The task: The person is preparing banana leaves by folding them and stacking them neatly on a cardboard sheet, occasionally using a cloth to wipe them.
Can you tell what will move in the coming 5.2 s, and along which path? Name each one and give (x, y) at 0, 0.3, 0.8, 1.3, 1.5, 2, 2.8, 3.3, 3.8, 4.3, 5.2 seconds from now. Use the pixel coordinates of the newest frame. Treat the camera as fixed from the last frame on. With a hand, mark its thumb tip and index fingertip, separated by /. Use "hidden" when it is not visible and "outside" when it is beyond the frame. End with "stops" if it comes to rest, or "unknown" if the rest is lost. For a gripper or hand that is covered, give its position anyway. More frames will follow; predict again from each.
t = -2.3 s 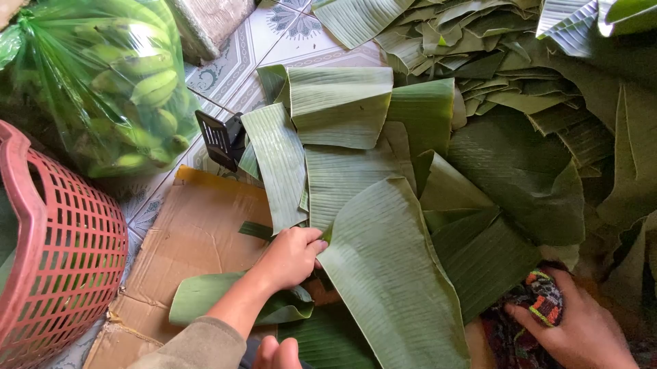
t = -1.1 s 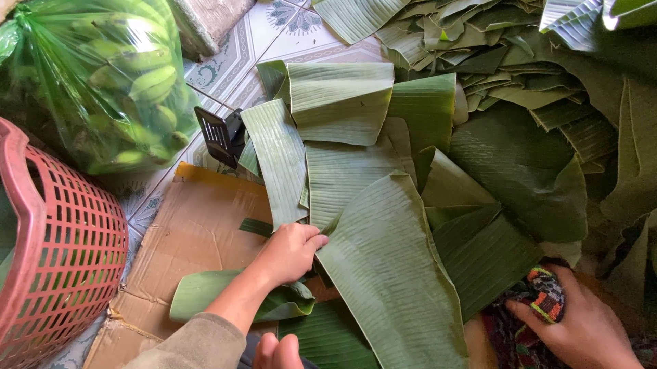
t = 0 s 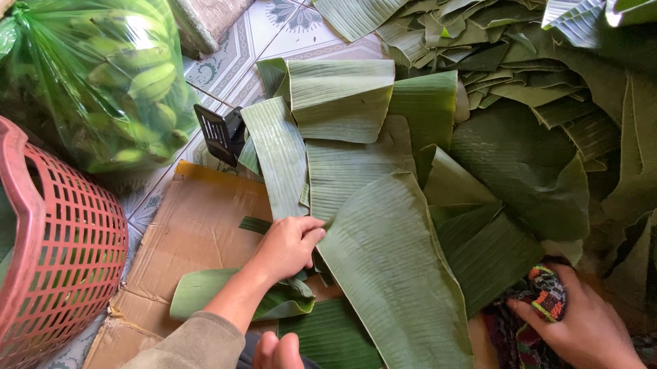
large pale green banana leaf piece: (396, 276) (399, 277) (413, 286) (412, 278) (411, 283) (402, 281) (404, 284) (410, 279) (413, 280) (393, 264) (403, 270)
left hand: (319, 235)/(323, 230) (321, 229)/(326, 246) (348, 266)/(326, 267) (332, 246)/(334, 254) (337, 257)/(334, 260) (329, 245)/(331, 247) (326, 262)/(313, 274) (325, 233)/(327, 242) (327, 241)/(323, 244) (312, 223)/(324, 215) (324, 233)/(324, 226)

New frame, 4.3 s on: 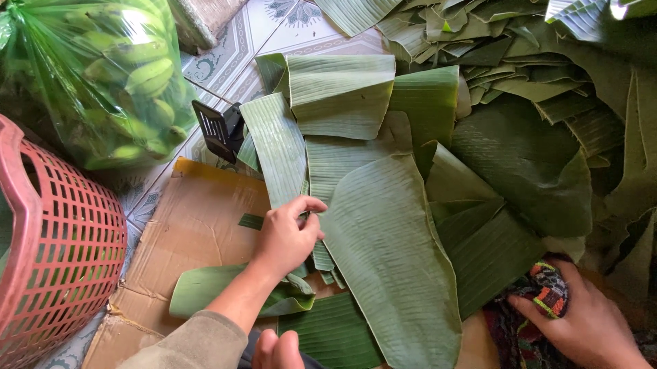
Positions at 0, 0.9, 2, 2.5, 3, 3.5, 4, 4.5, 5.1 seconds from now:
large pale green banana leaf piece: (393, 262) (403, 268) (404, 274) (408, 275) (401, 270) (409, 274) stops
left hand: (312, 221)/(323, 213) (324, 231)/(323, 224) (321, 224)/(314, 252) (320, 241)/(320, 254) (316, 224)/(323, 236) (326, 247)/(320, 252) (334, 251)/(318, 257) (328, 251)/(315, 257) (324, 247)/(320, 256)

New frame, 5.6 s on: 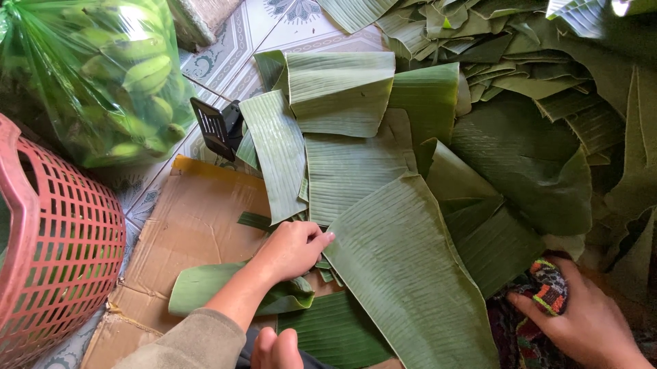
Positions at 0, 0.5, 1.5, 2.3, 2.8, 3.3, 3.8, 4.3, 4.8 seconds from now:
left hand: (328, 236)/(320, 252) (327, 246)/(321, 258) (331, 247)/(321, 257) (327, 246)/(329, 258) (333, 254)/(319, 263) (331, 255)/(325, 264) (325, 245)/(326, 255) (324, 252)/(323, 257) (321, 254)/(318, 254)

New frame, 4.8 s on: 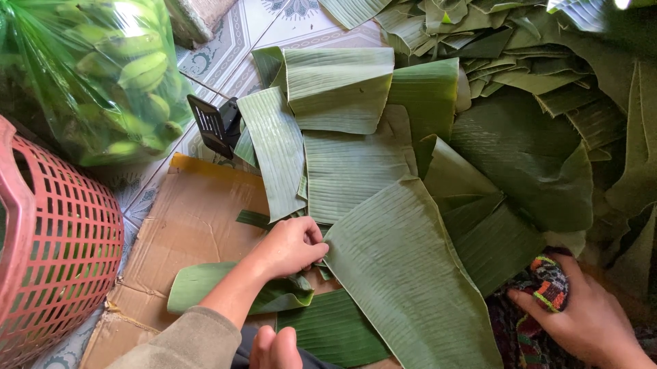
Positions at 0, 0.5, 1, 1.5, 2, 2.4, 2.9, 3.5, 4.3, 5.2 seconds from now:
large pale green banana leaf piece: (413, 276) (415, 279) (413, 278) (413, 279) (412, 281) (412, 281) (411, 282) (410, 282) (401, 277) (396, 270)
left hand: (321, 251)/(317, 251) (329, 259)/(318, 259) (328, 248)/(319, 255) (326, 250)/(321, 245) (324, 253)/(320, 251) (325, 253)/(319, 253) (324, 255)/(317, 257) (323, 259)/(317, 259) (315, 242)/(313, 240) (316, 226)/(317, 225)

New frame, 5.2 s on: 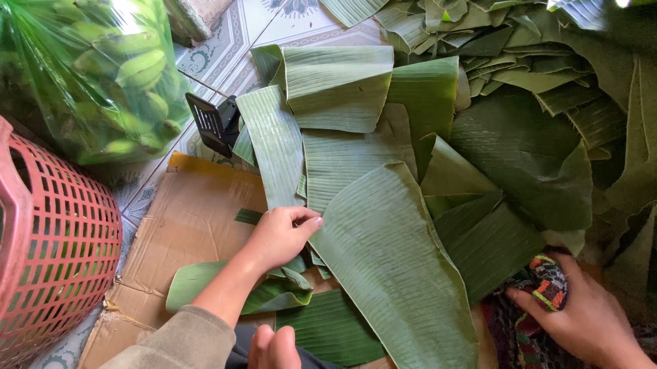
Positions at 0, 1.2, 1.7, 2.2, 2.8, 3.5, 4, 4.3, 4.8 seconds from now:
left hand: (316, 223)/(317, 222) (325, 244)/(315, 247) (320, 233)/(321, 245) (316, 251)/(307, 257) (313, 245)/(307, 256) (313, 233)/(312, 248) (312, 244)/(307, 245) (313, 232)/(307, 245) (313, 238)/(307, 243)

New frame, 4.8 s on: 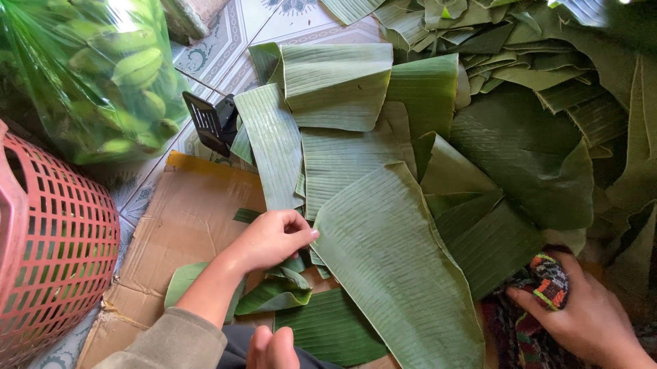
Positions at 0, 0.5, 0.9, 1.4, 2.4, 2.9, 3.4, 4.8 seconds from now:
left hand: (313, 236)/(306, 241) (298, 238)/(298, 237) (305, 243)/(301, 241) (303, 243)/(301, 240) (302, 246)/(299, 248) (300, 252)/(298, 257) (304, 255)/(298, 255) (306, 234)/(302, 237)

